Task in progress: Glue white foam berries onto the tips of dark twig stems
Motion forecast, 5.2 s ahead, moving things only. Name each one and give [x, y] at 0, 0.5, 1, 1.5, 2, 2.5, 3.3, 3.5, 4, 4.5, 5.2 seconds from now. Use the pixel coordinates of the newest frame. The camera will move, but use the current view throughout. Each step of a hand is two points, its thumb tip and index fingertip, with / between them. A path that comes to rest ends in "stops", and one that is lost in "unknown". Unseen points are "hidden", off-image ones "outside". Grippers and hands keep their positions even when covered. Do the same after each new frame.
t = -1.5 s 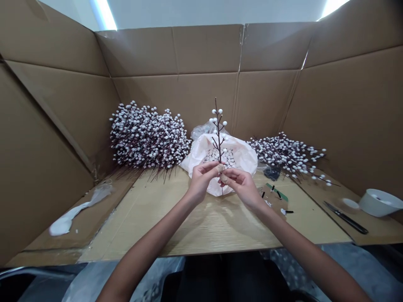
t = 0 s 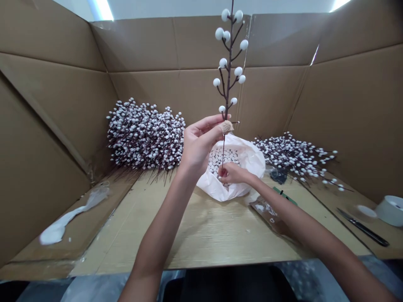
dark twig stem with white berries: [228, 86] [229, 87] [234, 88] [230, 89] [232, 89] [235, 89] [240, 90] [242, 90] [243, 89] [239, 90] [218, 111]
white foam berry: hidden [246, 140] [251, 130] [257, 120] [256, 123] [252, 125] [251, 126] [250, 126] [246, 127] [244, 127] [231, 124]
left hand: [229, 126]/[229, 119] [233, 128]/[230, 122] [240, 131]/[235, 124] [242, 131]/[237, 125] [245, 132]/[238, 126] [247, 132]/[239, 127] [249, 133]/[242, 127] [250, 134]/[244, 127] [250, 135]/[245, 127] [247, 136]/[239, 128] [229, 131]/[222, 128]
right hand: [222, 180]/[221, 179] [249, 135]/[247, 138] [252, 123]/[251, 127] [260, 117]/[258, 122] [262, 119]/[257, 121] [256, 122]/[254, 125] [254, 122]/[252, 127] [253, 122]/[252, 127] [250, 124]/[249, 127] [248, 124]/[247, 127] [224, 156]/[223, 157]

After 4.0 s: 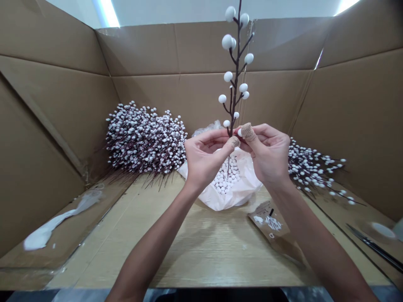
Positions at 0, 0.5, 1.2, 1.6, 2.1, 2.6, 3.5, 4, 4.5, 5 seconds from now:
dark twig stem with white berries: [235, 91] [232, 92] [211, 114] [207, 117] [194, 125] [196, 125] [224, 119] [222, 126] [220, 130] [222, 131]
white foam berry: [240, 133] [238, 132] [225, 129] [211, 130] [200, 144] [202, 146] hidden hidden hidden hidden
left hand: [244, 142]/[238, 133] [241, 142]/[233, 133] [222, 136]/[216, 133] [196, 131]/[195, 123] [200, 128]/[191, 124] [204, 131]/[193, 128] [232, 141]/[220, 128] [227, 142]/[222, 132] [228, 142]/[221, 134] [230, 143]/[224, 135]
right hand: [244, 129]/[243, 132] [242, 129]/[242, 133] [216, 164]/[217, 164] [211, 166]/[214, 170] [202, 176]/[204, 179] [205, 179]/[204, 180] [227, 184]/[221, 186] [224, 156]/[226, 155] [243, 134]/[239, 132] [244, 127]/[246, 130]

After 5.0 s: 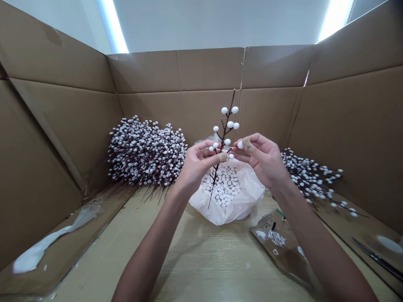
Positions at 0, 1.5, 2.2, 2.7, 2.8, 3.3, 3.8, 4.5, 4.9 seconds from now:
dark twig stem with white berries: [222, 146] [222, 149] [223, 149] [222, 149] [222, 149] [222, 150] [221, 150] [220, 149] [206, 151]
white foam berry: [240, 144] [233, 151] [231, 153] [230, 153] [230, 153] [229, 155] [229, 155] [229, 153] hidden
left hand: [230, 157]/[224, 149] [233, 161]/[225, 152] [235, 160]/[224, 153] [235, 161]/[224, 153] [234, 161]/[223, 153] [234, 162]/[223, 154] [234, 163]/[223, 154] [232, 159]/[223, 152] [214, 150]/[209, 145]
right hand: [243, 142]/[244, 144] [235, 147]/[231, 149] [233, 149]/[230, 150] [231, 151]/[229, 151] [230, 151]/[229, 151] [229, 153]/[228, 152] [230, 152]/[228, 152] [231, 150]/[227, 150] [218, 179]/[210, 169]

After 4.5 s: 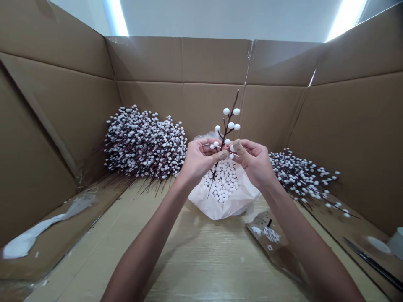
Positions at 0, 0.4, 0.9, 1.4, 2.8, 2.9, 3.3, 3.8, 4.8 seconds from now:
dark twig stem with white berries: [223, 143] [208, 144] [206, 144] [211, 143] [191, 158] [191, 158] [196, 159] [202, 161] [216, 172]
left hand: [235, 154]/[226, 147] [216, 144]/[211, 139] [211, 142]/[209, 135] [210, 135]/[211, 132] [191, 129]/[188, 123] [193, 130]/[190, 124] [198, 132]/[197, 126] [205, 137]/[203, 128] [228, 149]/[222, 142]
right hand: [234, 145]/[230, 145] [218, 174]/[210, 163] [209, 183]/[207, 193] [208, 183]/[209, 190] [218, 174]/[217, 178] [221, 181]/[217, 182] [221, 191]/[218, 190] [219, 195]/[220, 195] [247, 147]/[242, 142]

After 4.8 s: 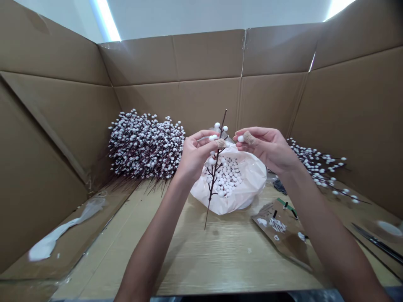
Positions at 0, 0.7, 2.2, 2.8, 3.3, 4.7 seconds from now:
dark twig stem with white berries: [215, 168] [223, 168] [221, 162] [221, 167] [213, 169] [209, 170]
white foam berry: [241, 138] [242, 135] [233, 141] [228, 145] hidden hidden
left hand: [225, 143]/[219, 137] [234, 147]/[224, 141] [235, 148]/[226, 142] [222, 142]/[219, 133] [221, 140]/[214, 131] [216, 138]/[200, 127]
right hand: [243, 140]/[239, 135] [244, 129]/[242, 137] [234, 139]/[231, 140] [228, 141]/[226, 144] [223, 147]/[221, 147] [219, 185]/[214, 185]

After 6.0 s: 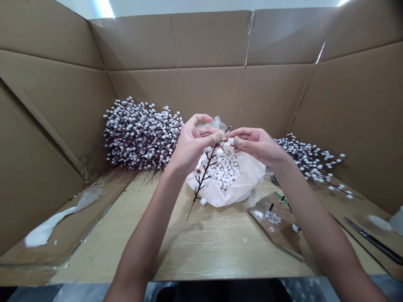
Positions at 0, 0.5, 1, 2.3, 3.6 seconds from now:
dark twig stem with white berries: [206, 168] [211, 173] [212, 173] [205, 174] [162, 161]
white foam berry: [231, 142] [245, 127] [241, 129] [232, 134] hidden
left hand: [226, 138]/[211, 122] [234, 141]/[217, 125] [234, 142]/[217, 127] [231, 143]/[207, 129] [145, 127]/[142, 124]
right hand: [234, 143]/[230, 140] [249, 125]/[245, 130] [245, 129]/[240, 132] [234, 135]/[231, 136] [166, 198]/[180, 204]

